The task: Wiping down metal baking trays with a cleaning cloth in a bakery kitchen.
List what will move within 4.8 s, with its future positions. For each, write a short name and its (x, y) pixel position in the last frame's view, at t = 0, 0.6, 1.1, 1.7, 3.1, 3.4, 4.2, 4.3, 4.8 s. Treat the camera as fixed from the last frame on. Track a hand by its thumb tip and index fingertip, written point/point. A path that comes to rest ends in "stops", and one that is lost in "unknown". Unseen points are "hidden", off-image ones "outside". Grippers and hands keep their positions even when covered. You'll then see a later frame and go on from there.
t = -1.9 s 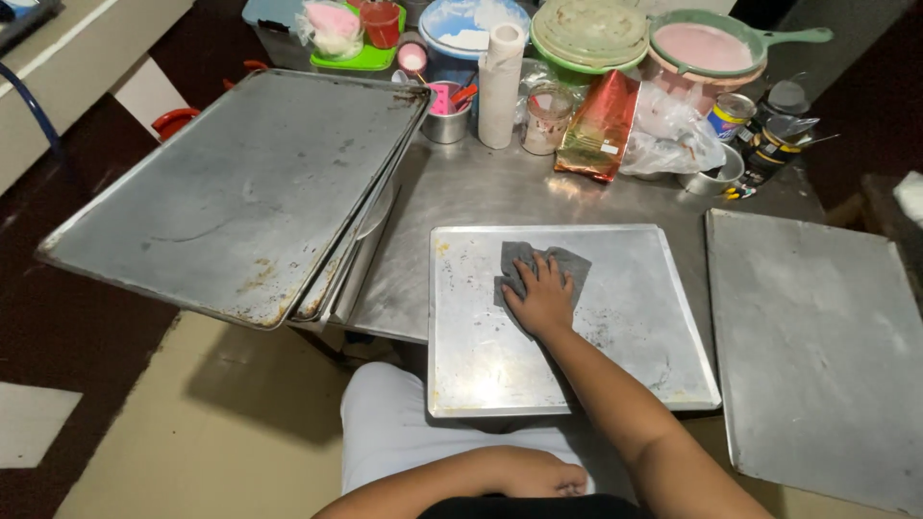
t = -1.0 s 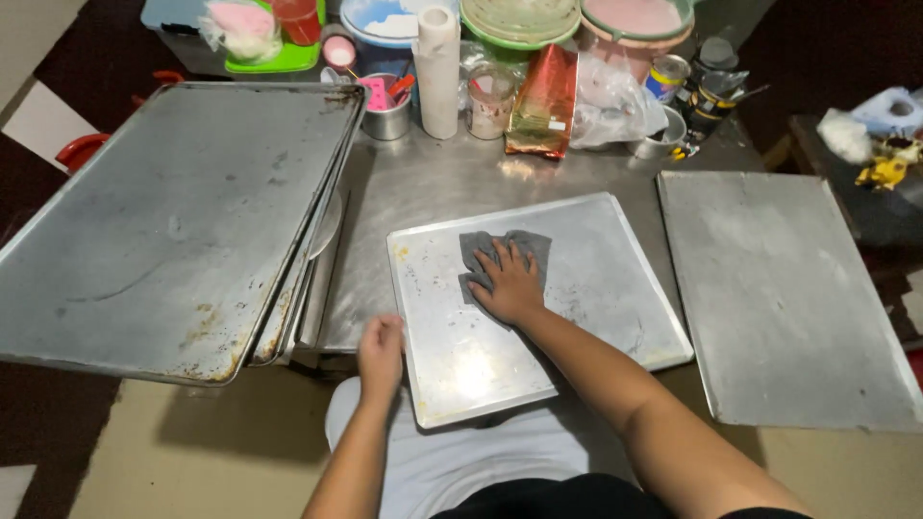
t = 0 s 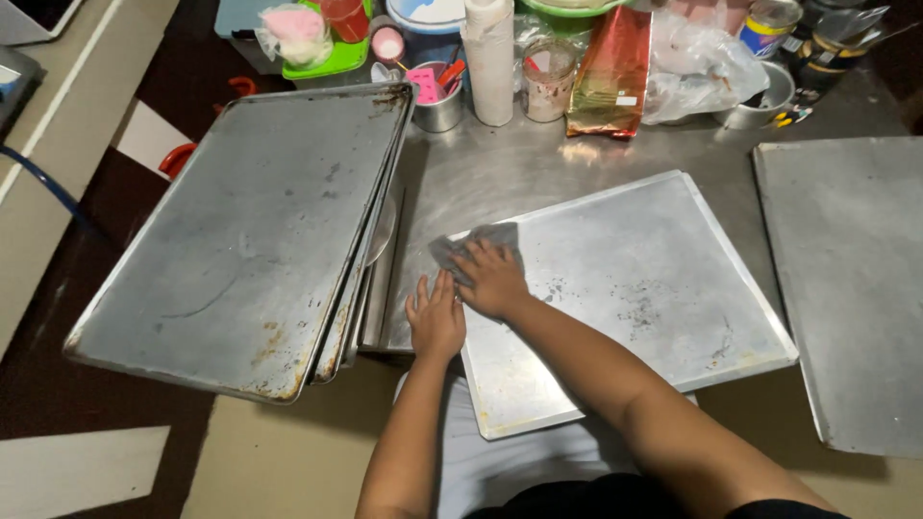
gray cleaning cloth: (476, 255) (652, 214) (551, 249) (513, 375) (612, 358) (657, 300) (500, 328) (502, 340) (506, 353)
shiny silver baking tray: (606, 297) (598, 306) (591, 304) (594, 294) (590, 305) (593, 304) (583, 298) (583, 298) (588, 283)
left hand: (457, 303)/(448, 273) (449, 299)/(442, 271) (450, 299)/(443, 272) (454, 288)/(441, 261) (458, 296)/(431, 266) (463, 300)/(436, 272) (455, 294)/(432, 268) stops
right hand: (457, 289)/(454, 253) (608, 215)/(635, 184) (509, 268)/(527, 227) (509, 410)/(493, 379) (569, 392)/(566, 343) (601, 319)/(639, 264) (473, 390)/(465, 310) (480, 400)/(464, 322) (493, 417)/(468, 344)

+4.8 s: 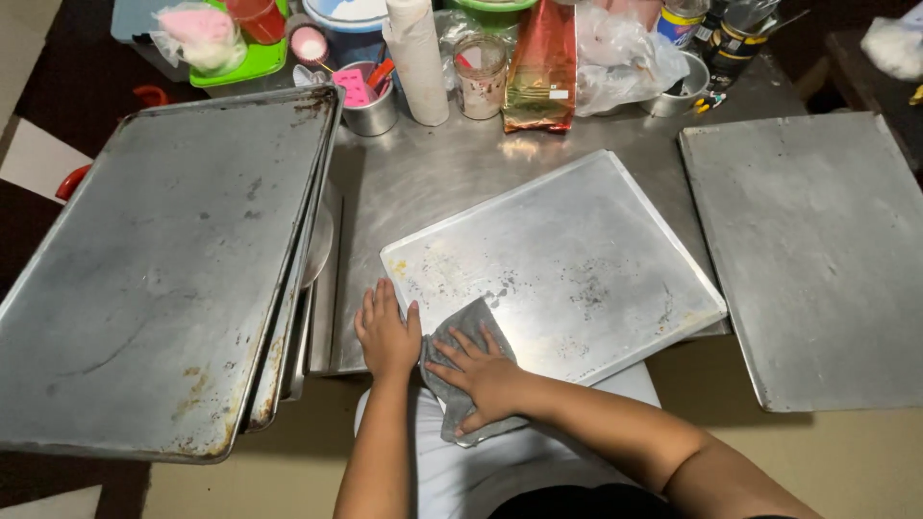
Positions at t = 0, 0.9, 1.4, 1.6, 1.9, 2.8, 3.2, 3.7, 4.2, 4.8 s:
gray cleaning cloth: (472, 368) (554, 345) (508, 341) (467, 374) (459, 391) (537, 340) (475, 367) (630, 315) (629, 301) (545, 266)
shiny silver baking tray: (545, 285) (547, 296) (549, 287) (550, 286) (551, 296) (544, 300) (551, 296) (550, 304) (542, 298) (547, 292)
left hand: (413, 304)/(385, 280) (413, 313)/(387, 289) (421, 308)/(394, 285) (419, 304)/(392, 281) (418, 302)/(393, 278) (420, 307)/(393, 282) (418, 306)/(392, 282) (413, 309)/(388, 285) (407, 300)/(386, 279) (432, 296)/(388, 276)
right hand: (465, 436)/(431, 363) (558, 410)/(519, 343) (511, 411)/(476, 336) (460, 446)/(423, 387) (458, 456)/(427, 410) (532, 404)/(503, 329) (475, 434)/(441, 372) (598, 353)/(594, 293) (585, 316)/(601, 274) (503, 290)/(517, 246)

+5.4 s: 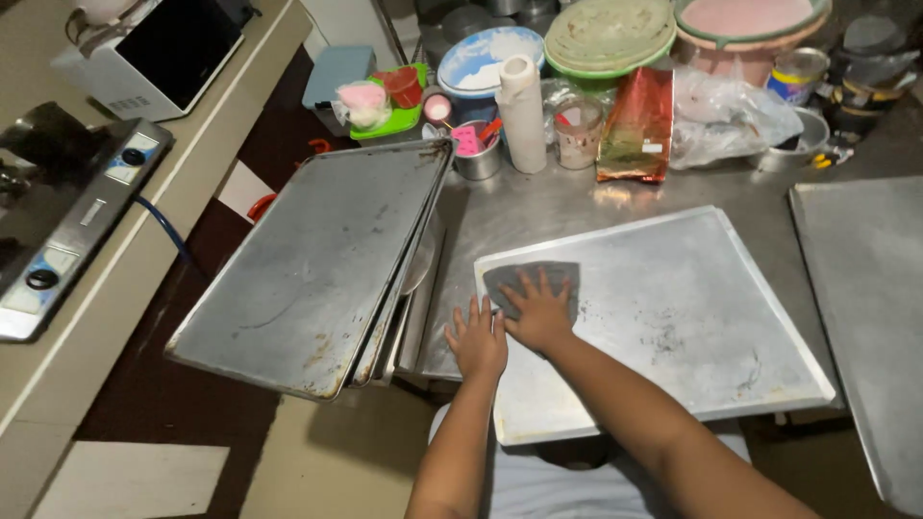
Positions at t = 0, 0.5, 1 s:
gray cleaning cloth: (532, 294) (672, 260) (635, 268)
right hand: (500, 320)/(504, 284) (620, 264)/(646, 235) (588, 269)/(613, 241)

